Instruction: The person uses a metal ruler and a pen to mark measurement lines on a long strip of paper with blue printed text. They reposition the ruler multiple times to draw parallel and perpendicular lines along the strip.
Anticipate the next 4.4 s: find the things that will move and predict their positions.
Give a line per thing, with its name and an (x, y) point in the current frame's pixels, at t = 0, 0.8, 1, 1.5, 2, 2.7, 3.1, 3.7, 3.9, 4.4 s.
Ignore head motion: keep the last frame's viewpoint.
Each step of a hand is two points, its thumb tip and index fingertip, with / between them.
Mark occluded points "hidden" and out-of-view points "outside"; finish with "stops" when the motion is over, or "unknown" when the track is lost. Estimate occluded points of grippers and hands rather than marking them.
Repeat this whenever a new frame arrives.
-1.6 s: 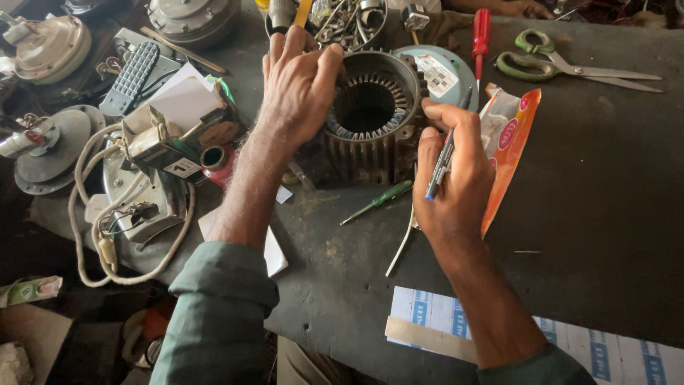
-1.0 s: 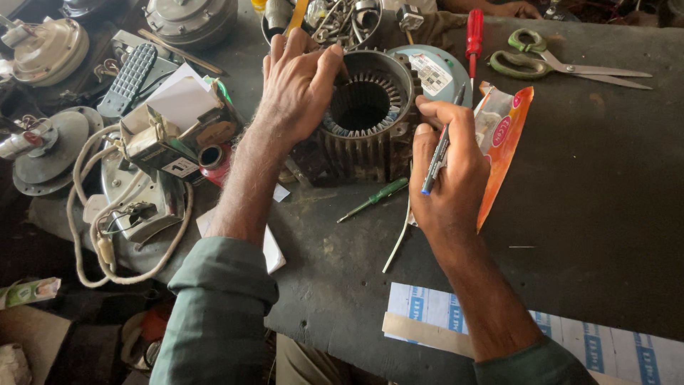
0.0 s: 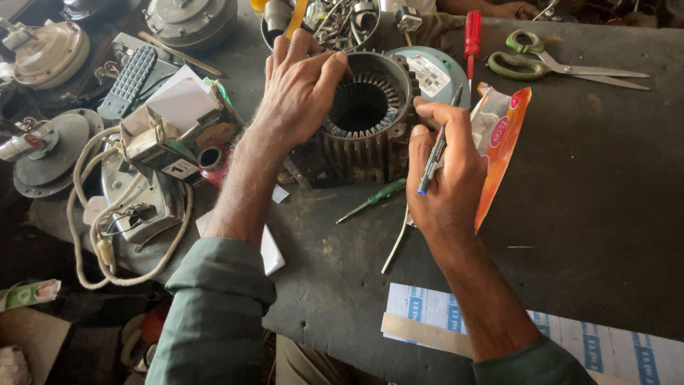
left hand: (340, 58)/(343, 62) (343, 62)/(348, 67) (345, 64)/(349, 68) (348, 66)/(355, 73) (353, 72)/(355, 76) (357, 79)/(355, 79) (359, 84)/(360, 80) (363, 85)/(363, 78) (365, 87)/(364, 81) (367, 93)/(365, 88)

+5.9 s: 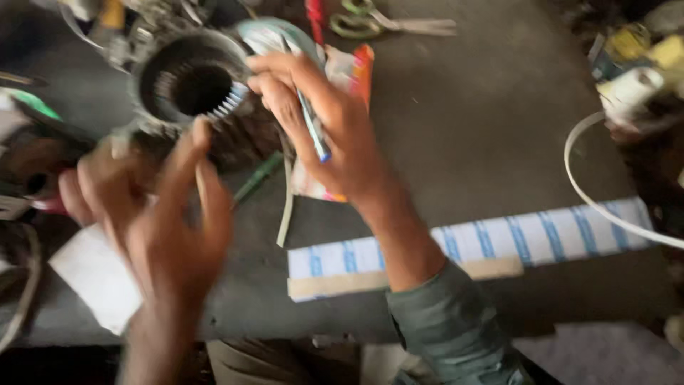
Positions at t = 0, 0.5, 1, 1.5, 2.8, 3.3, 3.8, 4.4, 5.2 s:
black pen with blue end: (307, 115) (550, 238) (542, 270) (593, 250) (547, 273) (536, 279) (467, 257) (454, 263) (464, 260)
metal ruler: (379, 280) (398, 254) (441, 252) (513, 242) (496, 247) (498, 243) (455, 232) (440, 251) (444, 253)
long paper strip with blue print: (470, 244) (470, 244) (470, 244) (470, 244) (474, 221) (439, 221) (368, 231) stops
left hand: (206, 180)/(198, 145) (336, 302)/(313, 277) (394, 296)/(375, 272) (419, 268)/(397, 237) (390, 277)/(352, 225) (288, 247)/(291, 228) (307, 253)/(309, 235) (362, 276)/(344, 247) (363, 278)/(346, 249)
right hand: (277, 95)/(267, 73) (527, 220)/(527, 197) (510, 253)/(519, 230) (565, 238)/(574, 223) (504, 270)/(522, 248) (507, 269)/(510, 259) (449, 255)/(437, 245) (433, 260)/(427, 246) (438, 257)/(436, 246)

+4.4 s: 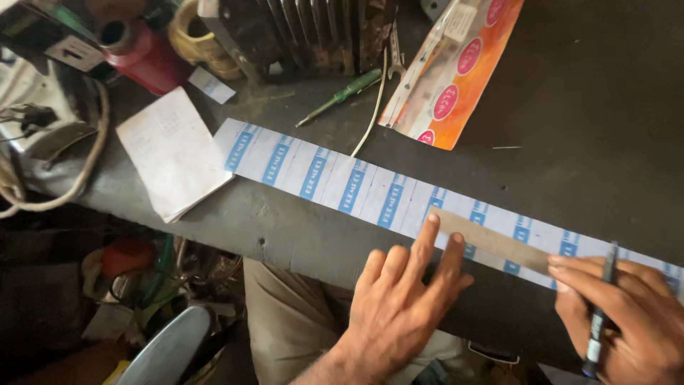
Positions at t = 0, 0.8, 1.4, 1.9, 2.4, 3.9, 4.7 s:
black pen with blue end: (601, 308) (607, 303) (614, 304) (543, 212) (527, 221) (559, 240) (565, 238)
metal ruler: (545, 264) (536, 258) (533, 261) (501, 250) (465, 234) (514, 253) (515, 252)
right hand: (560, 288)/(562, 269) (558, 281)/(566, 268) (561, 287)/(554, 256) (486, 219)/(485, 202) (470, 223)/(476, 211) (518, 238)/(523, 227) (519, 236)/(525, 225)

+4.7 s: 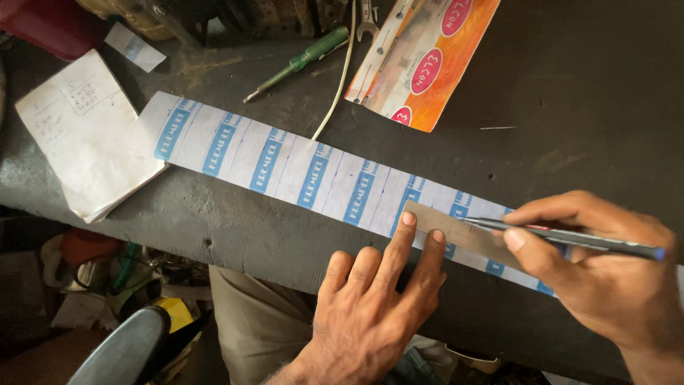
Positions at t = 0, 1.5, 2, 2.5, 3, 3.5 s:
black pen with blue end: (564, 237) (586, 241) (584, 239) (603, 238) (615, 244) (616, 245)
metal ruler: (508, 252) (535, 262) (533, 261) (555, 270) stops
right hand: (513, 233)/(519, 221) (535, 239)/(538, 228) (537, 241)/(541, 229) (553, 236)/(554, 223) (559, 240)/(565, 242) (561, 239)/(564, 239)

